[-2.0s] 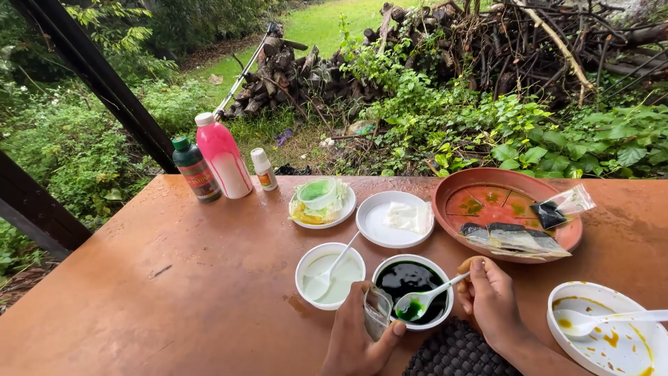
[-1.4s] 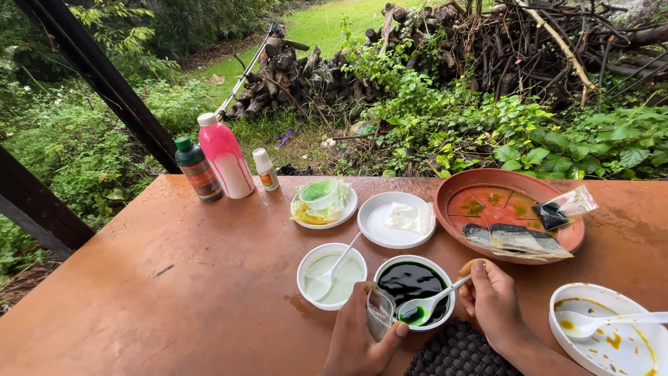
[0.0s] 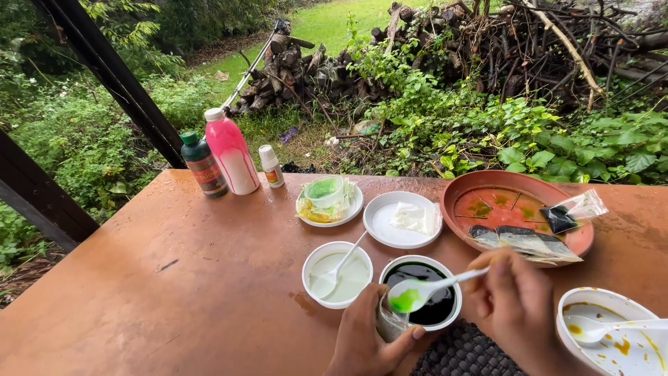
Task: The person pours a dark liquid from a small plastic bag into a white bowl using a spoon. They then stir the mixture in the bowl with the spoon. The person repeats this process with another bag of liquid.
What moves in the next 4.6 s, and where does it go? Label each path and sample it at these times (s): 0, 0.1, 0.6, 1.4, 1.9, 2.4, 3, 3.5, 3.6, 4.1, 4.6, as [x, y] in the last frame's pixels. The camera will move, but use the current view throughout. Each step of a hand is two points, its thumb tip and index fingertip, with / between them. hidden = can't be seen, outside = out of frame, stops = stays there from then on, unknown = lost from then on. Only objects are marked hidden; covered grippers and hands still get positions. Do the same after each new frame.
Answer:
white plastic spoon: [430, 288] [447, 273] [438, 288] [443, 301] [445, 300] [446, 289] [434, 292] [434, 285] [447, 270] [436, 286] [440, 301]
right hand: [498, 258]/[470, 273] [507, 239]/[491, 254] [489, 256]/[472, 269] [487, 260]/[473, 278] [488, 260]/[474, 278] [498, 252]/[481, 267] [494, 251]/[473, 271] [503, 255]/[478, 272] [512, 240]/[496, 255] [487, 261]/[471, 270] [484, 263]/[470, 279]

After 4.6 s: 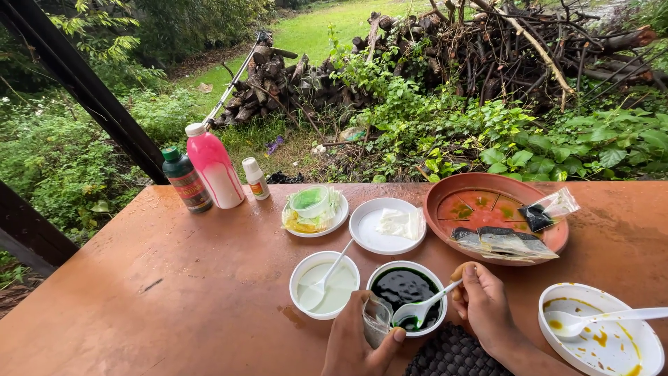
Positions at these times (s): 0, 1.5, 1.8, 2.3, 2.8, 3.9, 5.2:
white plastic spoon: [427, 305] [404, 311] [428, 278] [419, 290] [424, 302] [431, 284] [424, 286]
right hand: [467, 265]/[454, 282] [456, 304]/[437, 308] [480, 249]/[470, 261] [469, 263]/[454, 272] [467, 264]/[452, 279] [482, 248]/[466, 264] [470, 255]/[458, 267]

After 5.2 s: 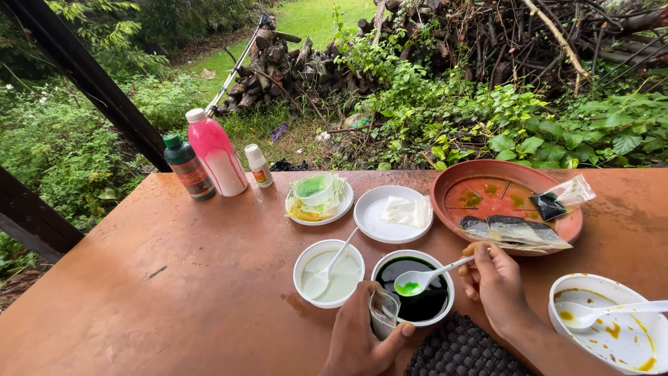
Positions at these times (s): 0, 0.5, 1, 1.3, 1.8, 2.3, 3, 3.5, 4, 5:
white plastic spoon: [430, 276] [429, 285] [433, 294] [435, 296] [437, 295] [439, 276] [418, 298] [427, 281] [431, 287] [436, 294]
small clear plastic bag: [383, 312] [384, 314] [383, 314] [384, 313] [384, 314] [386, 316] [388, 328] [387, 318] stops
right hand: [479, 245]/[466, 257] [477, 254]/[463, 266] [474, 254]/[460, 270] [474, 254]/[461, 270] [479, 252]/[465, 269] [494, 232]/[477, 252] [479, 281]/[456, 291] [474, 248]/[458, 256] [476, 248]/[462, 264] [472, 249]/[463, 268]

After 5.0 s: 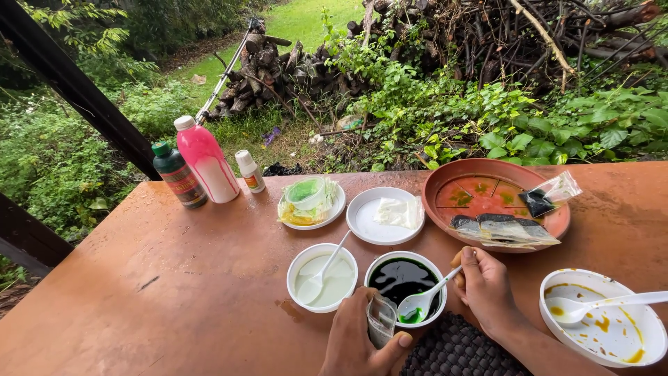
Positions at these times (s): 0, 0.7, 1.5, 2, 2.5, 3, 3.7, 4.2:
white plastic spoon: [430, 295] [430, 295] [431, 293] [429, 274] [413, 290] [420, 280] [424, 293] [427, 295]
left hand: [409, 331]/[380, 302] [408, 333]/[379, 299] [408, 333]/[378, 299] [411, 334]/[379, 300] [409, 334]/[378, 301] [393, 325]/[377, 299] stops
right hand: [464, 248]/[456, 268] [463, 249]/[455, 269] [465, 246]/[457, 266] [480, 223]/[466, 245] [469, 255]/[450, 272] [460, 248]/[447, 254] [458, 251]/[449, 267] [460, 251]/[452, 268]

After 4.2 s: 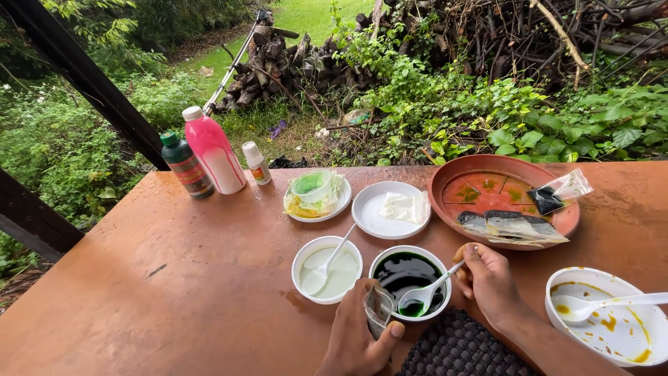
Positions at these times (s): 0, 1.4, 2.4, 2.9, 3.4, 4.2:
white plastic spoon: [431, 289] [407, 303] [432, 288] [433, 289] [435, 264] [419, 279]
small clear plastic bag: [378, 309] [385, 323] [377, 310] [379, 309] [383, 310] [383, 315]
left hand: [400, 320]/[383, 292] [415, 326]/[383, 292] [403, 318]/[381, 289] [403, 318]/[380, 289] [415, 321]/[380, 294] [415, 319]/[382, 297]
right hand: [466, 246]/[457, 264] [457, 299]/[439, 303] [473, 247]/[458, 263] [472, 247]/[460, 265] [491, 225]/[474, 242] [486, 250]/[460, 266]

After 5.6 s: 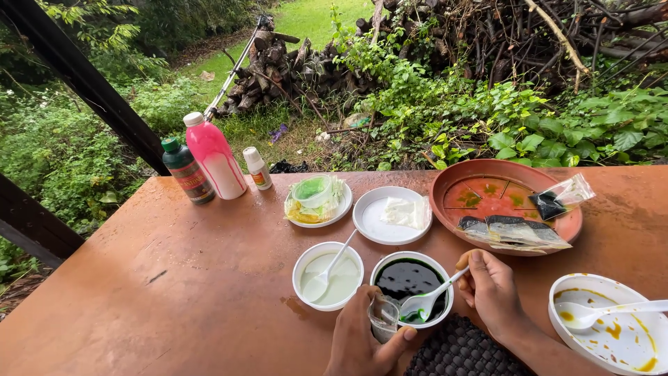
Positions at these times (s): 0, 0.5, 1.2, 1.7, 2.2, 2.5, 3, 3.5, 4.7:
white plastic spoon: [433, 296] [434, 290] [412, 302] [433, 280] [433, 293] [434, 296] [433, 294] [432, 277] [427, 286]
small clear plastic bag: [383, 319] [383, 318] [388, 327] [383, 317] [382, 317] [382, 317] [383, 317] [385, 318] [391, 261]
left hand: [412, 325]/[381, 302] [413, 325]/[382, 298] [419, 334]/[382, 300] [412, 324]/[382, 298] [412, 326]/[380, 300] [411, 326]/[382, 301] [411, 326]/[382, 298] [417, 330]/[382, 300] [399, 237]/[406, 234]
right hand: [473, 253]/[458, 270] [477, 249]/[464, 265] [468, 289]/[446, 293] [485, 243]/[468, 259] [478, 252]/[462, 269] [476, 253]/[461, 271] [475, 250]/[463, 268] [494, 231]/[474, 251] [464, 270]/[470, 279]

